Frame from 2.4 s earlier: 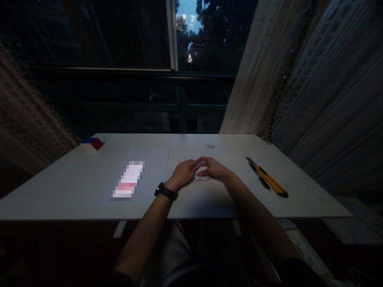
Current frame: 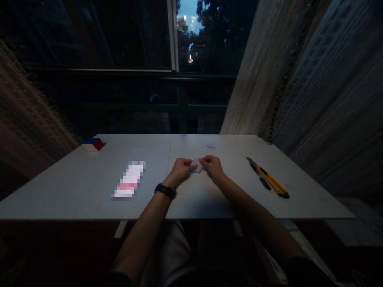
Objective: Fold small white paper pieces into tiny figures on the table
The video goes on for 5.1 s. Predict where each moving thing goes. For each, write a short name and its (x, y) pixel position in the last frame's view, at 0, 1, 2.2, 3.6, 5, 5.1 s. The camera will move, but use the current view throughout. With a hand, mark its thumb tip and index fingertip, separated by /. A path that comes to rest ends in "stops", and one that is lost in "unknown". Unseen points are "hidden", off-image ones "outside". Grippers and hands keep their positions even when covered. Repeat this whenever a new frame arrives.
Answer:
left hand: (200, 167)/(197, 168) (200, 169)/(191, 172) (201, 170)/(194, 172) (197, 163)/(191, 155) (195, 160)/(188, 154) (195, 160)/(188, 155)

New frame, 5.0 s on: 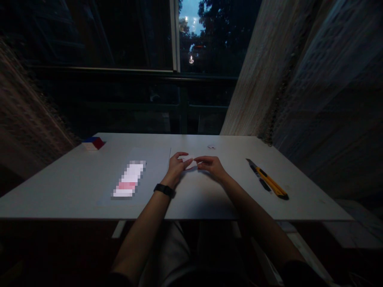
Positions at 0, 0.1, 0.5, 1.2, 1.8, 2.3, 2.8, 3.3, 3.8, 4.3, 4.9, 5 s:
small folded white paper: (191, 164) (192, 164) (192, 163) (193, 164) (194, 164) (195, 166) (195, 168) (195, 169) (195, 168) (195, 168) (195, 172) (195, 172)
left hand: (195, 160)/(188, 155) (195, 160)/(188, 155) (196, 161)/(190, 156) (195, 161)/(190, 158) (198, 163)/(192, 160) (200, 169)/(195, 170) (199, 167)/(192, 171) (200, 167)/(190, 170) (200, 166)/(191, 169) (200, 167)/(193, 170) (201, 173)/(192, 174) (200, 173)/(192, 174)
right hand: (198, 167)/(195, 161) (198, 167)/(195, 161) (197, 166)/(195, 163) (198, 162)/(196, 163) (198, 161)/(200, 162) (198, 164)/(199, 164) (197, 163)/(199, 164) (197, 161)/(200, 163) (199, 158)/(198, 161) (197, 162)/(198, 165) (197, 167)/(198, 169) (196, 167)/(198, 170)

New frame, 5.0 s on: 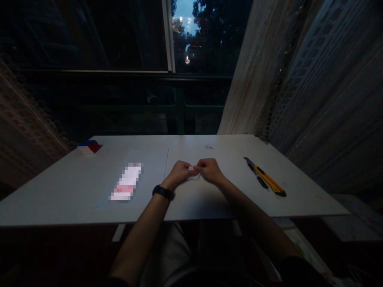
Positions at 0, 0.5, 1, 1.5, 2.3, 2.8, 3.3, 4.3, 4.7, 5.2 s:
left hand: (199, 173)/(190, 174) (199, 173)/(190, 173) (197, 168)/(193, 161) (198, 175)/(196, 166) stops
right hand: (194, 167)/(196, 170) (195, 166)/(196, 168) (197, 162)/(199, 164) (201, 172)/(198, 166) (199, 175)/(198, 166) (198, 176)/(199, 168) (197, 175)/(197, 169) (197, 171)/(198, 170) stops

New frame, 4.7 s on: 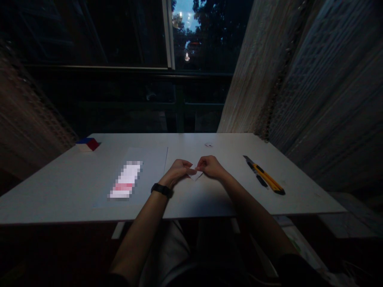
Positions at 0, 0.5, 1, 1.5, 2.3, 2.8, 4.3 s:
right hand: (197, 170)/(198, 168) (195, 169)/(197, 168) (198, 172)/(198, 167) (196, 175)/(199, 169) (200, 177)/(201, 169) (202, 175)/(203, 165) (198, 177)/(200, 167)

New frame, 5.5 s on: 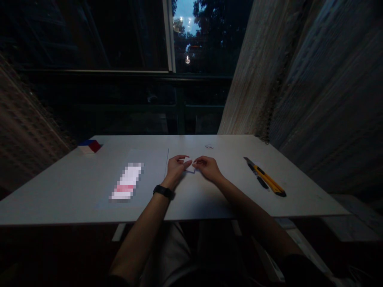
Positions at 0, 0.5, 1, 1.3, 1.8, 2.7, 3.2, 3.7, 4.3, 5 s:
small folded white paper: (190, 167) (191, 164) (190, 163) (190, 161) (192, 162) (192, 163) (192, 162) (191, 161) stops

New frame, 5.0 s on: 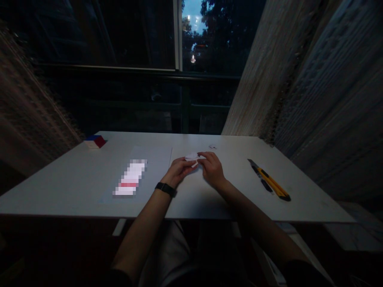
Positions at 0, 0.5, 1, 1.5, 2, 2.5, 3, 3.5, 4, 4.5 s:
small folded white paper: (193, 159) (192, 159) (194, 160) (194, 161) (197, 167) (198, 168) (197, 165) stops
left hand: (196, 163)/(195, 157) (195, 163)/(193, 159) (195, 163)/(193, 160) (196, 164)/(195, 159) (202, 165)/(202, 163) (203, 167)/(199, 164) (200, 162)/(196, 160) (201, 162)/(196, 160) (201, 162)/(195, 159) (201, 161)/(198, 163)
right hand: (202, 163)/(196, 163) (201, 164)/(196, 164) (200, 161)/(201, 156) (203, 165)/(197, 163) (209, 172)/(201, 171) (208, 175)/(201, 174) (203, 161)/(203, 170) (199, 164)/(202, 170) stops

